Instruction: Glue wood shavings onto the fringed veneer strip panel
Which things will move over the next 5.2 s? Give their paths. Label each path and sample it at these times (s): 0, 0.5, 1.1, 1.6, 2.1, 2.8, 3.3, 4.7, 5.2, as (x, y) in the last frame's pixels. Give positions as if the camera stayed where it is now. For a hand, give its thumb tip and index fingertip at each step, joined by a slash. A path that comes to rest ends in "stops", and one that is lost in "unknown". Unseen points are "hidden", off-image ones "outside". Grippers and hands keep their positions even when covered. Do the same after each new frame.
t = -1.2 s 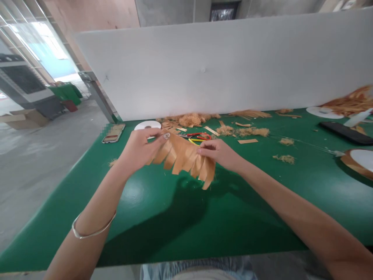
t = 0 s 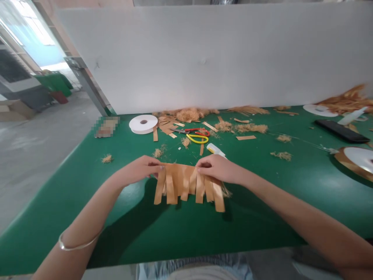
tan fringed strip panel: (188, 182) (183, 182) (178, 181) stops
left hand: (164, 168)/(165, 174) (163, 170)/(165, 169) (166, 163)/(167, 162) (193, 178)/(202, 174) (204, 169)/(202, 160) (211, 167)/(208, 169) (211, 168)/(208, 172) (211, 164)/(205, 168) (210, 163)/(204, 168)
right hand: (198, 168)/(197, 172) (198, 166)/(191, 162) (206, 195)/(206, 188) (208, 177)/(205, 180) (209, 161)/(210, 166) (213, 161)/(213, 166) (218, 158)/(220, 162) (246, 142)/(243, 143) (231, 193)/(205, 161)

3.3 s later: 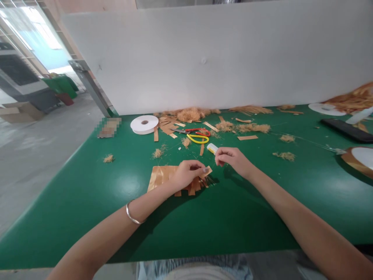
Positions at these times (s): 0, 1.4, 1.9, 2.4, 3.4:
right hand: (217, 158)/(219, 163) (246, 142)/(244, 143) (229, 193)/(203, 161) (234, 139)/(218, 128) (214, 150)/(222, 162)

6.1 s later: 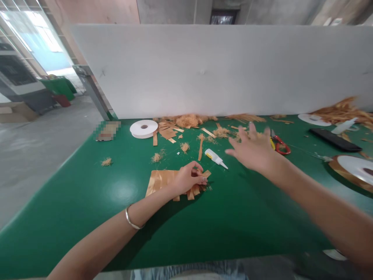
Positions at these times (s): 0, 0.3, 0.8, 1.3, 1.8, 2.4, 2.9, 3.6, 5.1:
left hand: (206, 179)/(201, 172) (207, 179)/(201, 173) (206, 179)/(201, 173) (205, 179)/(200, 173) (207, 180)/(201, 174) (207, 180)/(204, 172) (207, 180)/(204, 173) (207, 182)/(205, 170) (203, 202)/(208, 182)
right hand: (222, 145)/(224, 142) (218, 177)/(210, 170) (207, 164)/(208, 146) (214, 146)/(203, 129) (216, 158)/(202, 145) (226, 154)/(229, 128) (236, 137)/(225, 123) (211, 169)/(200, 148) (216, 185)/(202, 187)

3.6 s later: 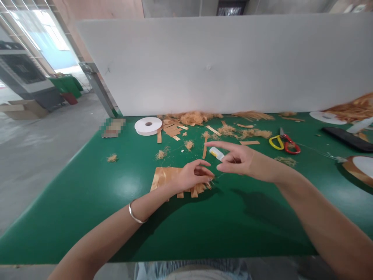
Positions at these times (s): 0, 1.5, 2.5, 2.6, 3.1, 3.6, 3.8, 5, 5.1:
left hand: (212, 179)/(210, 167) (208, 199)/(213, 180) (207, 199)/(212, 176) (208, 199)/(211, 177) (208, 200)/(210, 171) stops
right hand: (217, 167)/(206, 145) (223, 183)/(207, 184) (227, 165)/(232, 166) (228, 148)/(227, 143) (215, 179)/(226, 185) (217, 151)/(228, 169) (213, 162)/(210, 163) (222, 156)/(207, 151) (222, 156)/(206, 152)

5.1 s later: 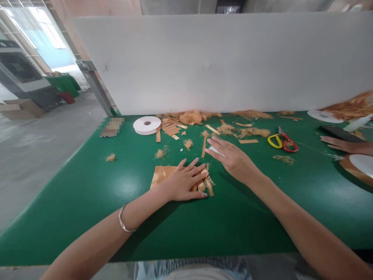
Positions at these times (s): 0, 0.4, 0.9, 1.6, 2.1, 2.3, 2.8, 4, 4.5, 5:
right hand: (221, 155)/(205, 150) (220, 150)/(215, 146) (218, 157)/(211, 137) (222, 150)/(218, 131) (235, 137)/(225, 131) (241, 135)/(220, 135) (229, 145)/(224, 127) (243, 132)/(232, 127) (230, 166)/(230, 164) (240, 158)/(237, 157)

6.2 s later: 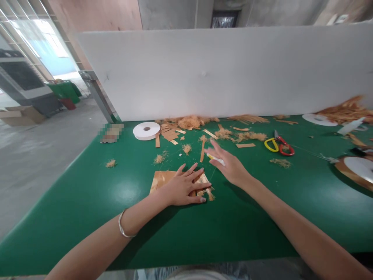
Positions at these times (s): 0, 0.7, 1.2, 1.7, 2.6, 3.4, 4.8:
right hand: (212, 158)/(203, 148) (209, 166)/(205, 166) (207, 169)/(218, 178) (213, 160)/(223, 179) (206, 168)/(218, 181) (214, 161)/(210, 177) (231, 150)/(212, 163)

